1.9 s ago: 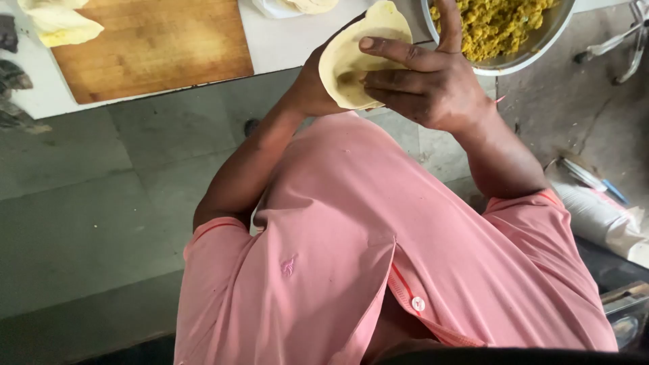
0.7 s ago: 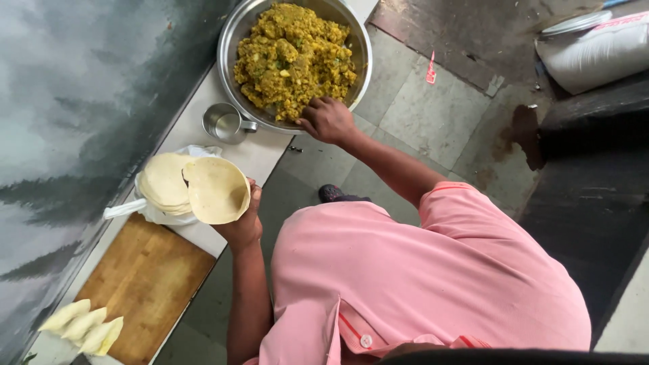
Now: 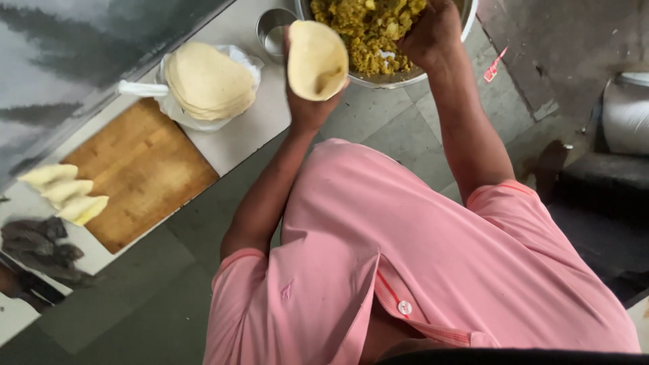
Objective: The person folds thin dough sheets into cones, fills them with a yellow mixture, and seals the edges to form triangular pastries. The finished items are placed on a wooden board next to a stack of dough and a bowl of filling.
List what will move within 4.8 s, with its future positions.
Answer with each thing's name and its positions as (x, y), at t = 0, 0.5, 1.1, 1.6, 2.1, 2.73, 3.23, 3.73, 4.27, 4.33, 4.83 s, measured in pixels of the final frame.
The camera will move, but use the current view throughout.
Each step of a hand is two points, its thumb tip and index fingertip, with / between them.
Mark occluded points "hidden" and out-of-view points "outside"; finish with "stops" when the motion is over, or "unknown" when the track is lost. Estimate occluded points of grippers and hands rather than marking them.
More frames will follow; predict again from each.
dough cone pastry (samosa): (316, 61) (327, 51) (317, 51) (319, 55) (315, 47) (320, 59) (236, 139) (238, 143) (227, 132) (230, 129) (222, 127)
left hand: (346, 82)/(300, 42) (355, 64)/(299, 26) (348, 63)/(283, 31) (346, 76)/(283, 40) (349, 87)/(296, 33) (348, 80)/(273, 39) (273, 135)/(188, 130) (274, 149)/(197, 138) (273, 143)/(214, 118) (267, 138)/(206, 120) (258, 133)/(202, 113)
right hand: outside (354, 22)/(341, 10) (381, 43)/(373, 33) (330, 105)/(325, 78) (332, 96)/(326, 78) (408, 45)/(404, 18) (390, 23)/(384, 13) (288, 36)/(314, 27) (251, 192)/(228, 159) (261, 196)/(236, 165) (257, 150)/(241, 122)

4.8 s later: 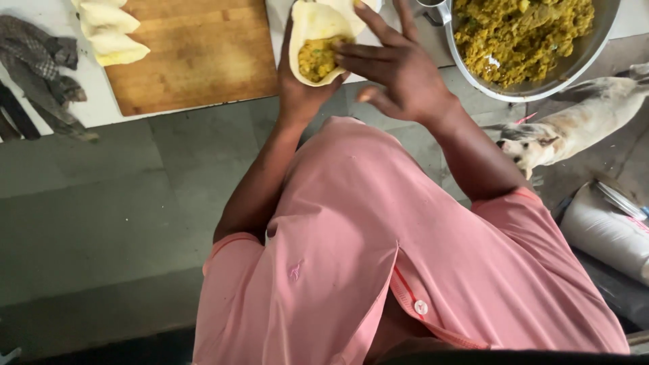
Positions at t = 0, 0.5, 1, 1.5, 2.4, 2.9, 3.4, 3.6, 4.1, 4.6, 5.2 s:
dough cone pastry (samosa): (319, 45) (339, 43) (353, 36) (364, 28) (403, 72) (372, 63) (383, 72) (372, 70) (374, 75) (372, 80) (390, 71)
left hand: (350, 72)/(309, 19) (356, 67)/(344, 29) (351, 62)/(341, 33) (363, 56)/(338, 11) (391, 75)/(403, 53) (389, 90)/(365, 21) (394, 92)/(365, 27) (395, 92)/(362, 27) (389, 88)/(362, 27) (386, 83)/(363, 29) (393, 88)/(366, 28)
right hand: (362, 88)/(351, 50) (358, 66)/(346, 49) (364, 61)/(354, 40) (372, 52)/(363, 24) (392, 81)/(414, 46) (380, 71)/(390, 45) (376, 90)/(392, 43) (375, 73)/(381, 52) (368, 76)/(373, 60) (369, 62)/(370, 59) (389, 66)/(387, 59)

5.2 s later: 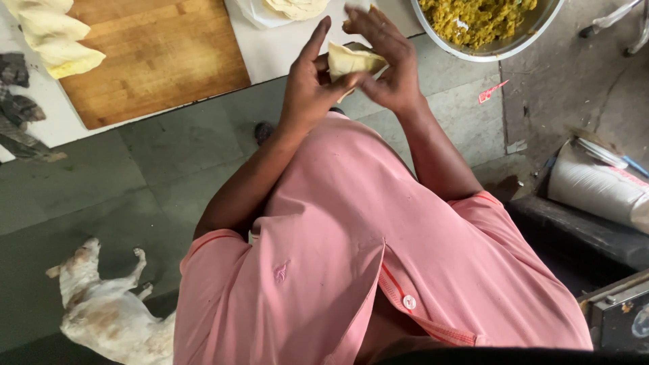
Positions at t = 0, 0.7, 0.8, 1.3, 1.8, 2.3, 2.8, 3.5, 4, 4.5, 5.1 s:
dough cone pastry (samosa): (354, 63) (342, 62) (343, 54) (258, 32) (273, 22) (280, 65) (351, 104) (268, 144) hidden hidden (92, 146)
left hand: (359, 80)/(324, 18) (346, 68)/(318, 11) (318, 51)/(300, 6) (192, 14)/outside (187, 8)/outside (228, 15)/(299, 4) (281, 55)/(332, 47) (281, 121)/(276, 117) (185, 222)/(179, 215) (181, 210)/(174, 203) (206, 169)/(203, 160)
right hand: (351, 59)/(349, 50) (363, 57)/(365, 43) (361, 52)/(362, 40) (326, 32)/(317, 6) (370, 45)/outside (309, 69)/(282, 29) (351, 122)/(319, 88) (286, 111)/(279, 84) unknown

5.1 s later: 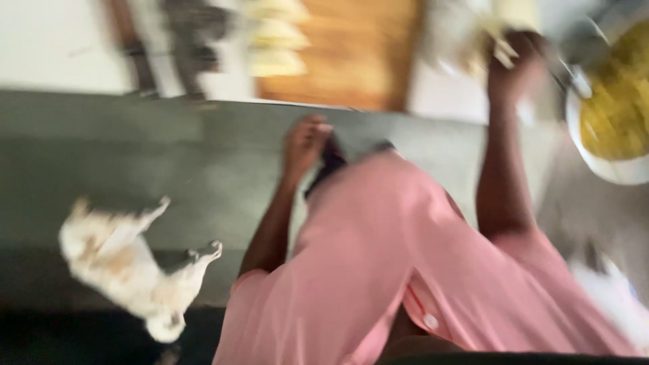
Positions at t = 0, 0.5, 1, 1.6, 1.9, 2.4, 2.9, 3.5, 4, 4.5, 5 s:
thin half-round dough sheet: hidden hidden hidden (486, 32) (481, 58) (469, 111) (473, 113) (477, 125) (501, 132) (509, 171) (475, 110)
thin flat dough sheet: hidden hidden hidden hidden hidden hidden hidden hidden (464, 94) (457, 74) (468, 63)
left hand: (323, 128)/(322, 120) (338, 141)/(333, 136) (338, 139)/(332, 134) (318, 122)/(321, 115) (383, 120)/(387, 116) (449, 91)/(475, 108) (469, 124)/(474, 101) (471, 112)/(473, 111) (458, 72)/(480, 74) (458, 21)/(461, 25) (457, 73)/(489, 92)
right hand: (494, 45)/(510, 34) (483, 49)/(487, 49) (488, 33)/(492, 31) (545, 31)/(550, 29) unknown

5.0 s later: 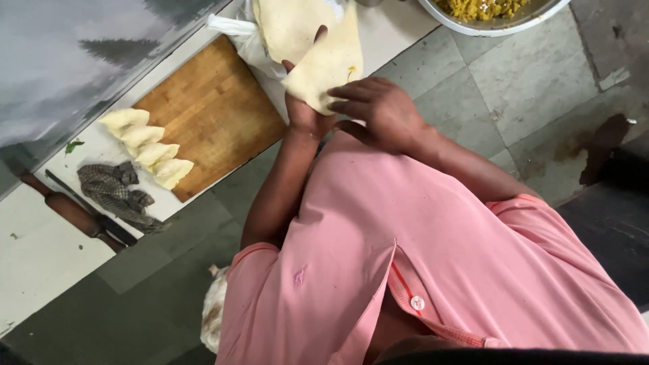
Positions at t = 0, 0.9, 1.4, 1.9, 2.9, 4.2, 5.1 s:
thin half-round dough sheet: (328, 67) (364, 57) (321, 107) (301, 104) (275, 99) (337, 85) (345, 77)
left hand: (283, 60)/(325, 36) (320, 49)/(361, 22) (285, 92)/(320, 72) (257, 105)/(293, 68) (221, 111)/(261, 65) (314, 88)/(327, 57) (317, 79)/(326, 54)
right hand: (354, 121)/(347, 101) (364, 109)/(360, 89) unknown

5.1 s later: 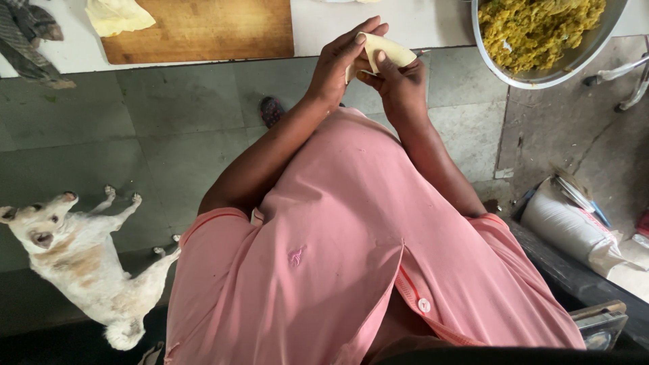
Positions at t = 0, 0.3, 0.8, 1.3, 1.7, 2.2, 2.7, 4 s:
thin half-round dough sheet: (383, 54) (381, 39) (372, 31) (411, 44) (386, 69) (375, 77) (377, 79) (398, 79)
left hand: (359, 37)/(376, 17) (334, 17)/outside (349, 18)/outside (402, 43)/outside (397, 53)/(405, 46) (385, 52)/(391, 52) (360, 102)/(362, 84) (400, 125)/(435, 67)
right hand: (380, 54)/(372, 46) (376, 44)/(372, 31) (384, 49)/(362, 49) (432, 40)/(407, 32) (379, 63)/(374, 53) (382, 75)/(369, 72) (373, 93)/(372, 88) (414, 128)/(442, 82)

